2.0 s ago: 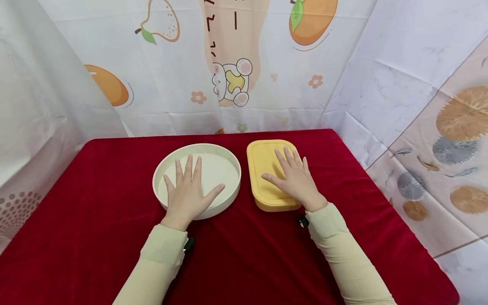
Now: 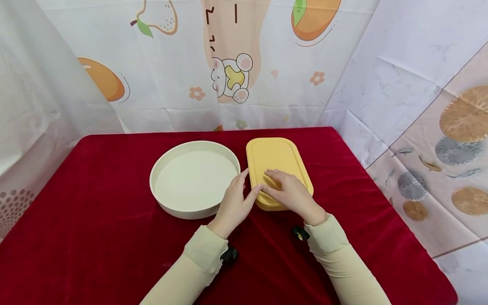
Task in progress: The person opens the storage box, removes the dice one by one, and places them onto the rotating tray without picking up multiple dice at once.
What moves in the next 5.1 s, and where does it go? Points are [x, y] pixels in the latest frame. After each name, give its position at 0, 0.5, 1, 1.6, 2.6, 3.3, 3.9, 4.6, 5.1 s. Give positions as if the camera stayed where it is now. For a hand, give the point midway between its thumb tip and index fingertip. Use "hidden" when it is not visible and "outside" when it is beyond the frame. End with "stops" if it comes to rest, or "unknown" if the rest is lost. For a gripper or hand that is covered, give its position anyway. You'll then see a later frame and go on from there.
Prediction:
yellow box lid: [278, 169] [278, 169] [277, 168] [277, 168] [278, 167] [279, 163] [286, 150] [317, 142] [329, 149]
left hand: [253, 177] [251, 181] [255, 185] stops
right hand: [261, 181] [260, 190] [260, 198] [261, 200] [264, 206] [264, 189] [288, 161] [346, 139] [368, 146]

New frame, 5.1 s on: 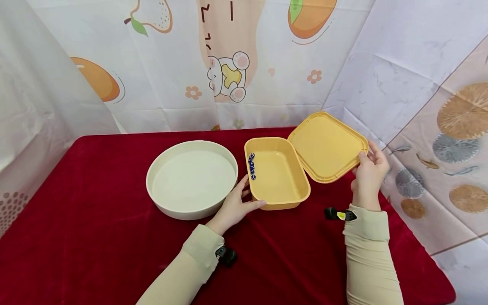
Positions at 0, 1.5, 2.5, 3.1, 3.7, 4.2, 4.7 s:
yellow box lid: [327, 147] [331, 160] [327, 167] stops
right hand: [366, 144] [369, 167] [359, 186] [358, 186] [356, 172] [346, 159] [334, 150]

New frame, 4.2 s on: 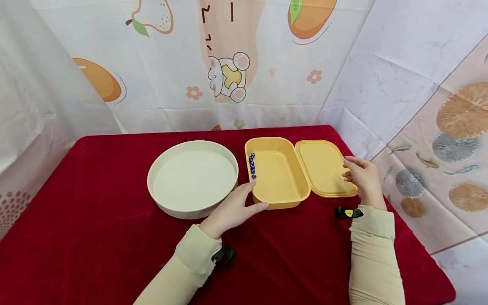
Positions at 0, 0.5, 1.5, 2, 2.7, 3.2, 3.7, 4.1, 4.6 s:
left hand: [260, 193] [257, 187] [208, 157] [186, 155] [166, 161] [158, 165] unknown
right hand: [346, 159] [334, 150] [300, 146] [288, 137] [274, 127] [266, 131] [260, 140] [255, 145] [254, 152]

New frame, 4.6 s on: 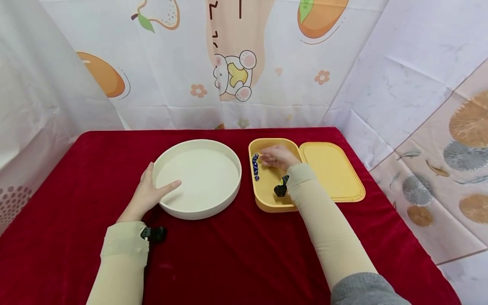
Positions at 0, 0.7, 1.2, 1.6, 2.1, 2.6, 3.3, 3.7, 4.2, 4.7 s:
blue die: [256, 155] [256, 155] [256, 156] [255, 158] [255, 157] [255, 156] [254, 140] [245, 138] [229, 142] [209, 158]
right hand: [258, 152] [257, 152] [254, 153] [252, 156] [253, 158] [254, 154] [252, 137] [241, 134] [223, 138] [203, 155]

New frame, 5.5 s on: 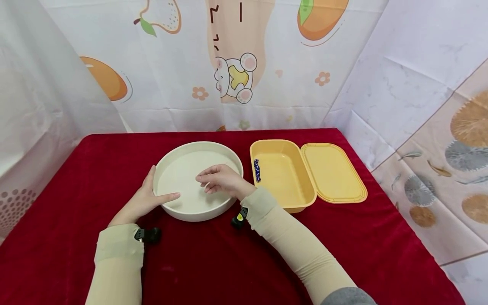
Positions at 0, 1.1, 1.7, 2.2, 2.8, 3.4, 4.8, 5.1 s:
blue die: [201, 181] [196, 193] [195, 195] [193, 200] stops
right hand: [193, 180] [190, 193] [190, 196] [190, 196] [190, 184] [201, 166] [254, 150] [254, 154]

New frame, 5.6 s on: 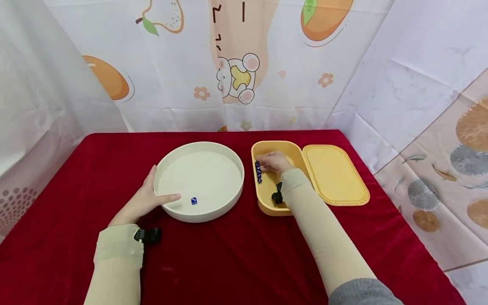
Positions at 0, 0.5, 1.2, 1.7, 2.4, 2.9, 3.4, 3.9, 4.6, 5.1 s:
blue die: [258, 163] [258, 163] [258, 164] [258, 164] [261, 159] [262, 150] [258, 144] [242, 139] [217, 158] [208, 170]
right hand: [254, 159] [254, 160] [254, 162] [254, 161] [257, 156] [258, 147] [254, 140] [238, 135] [213, 154] [203, 167]

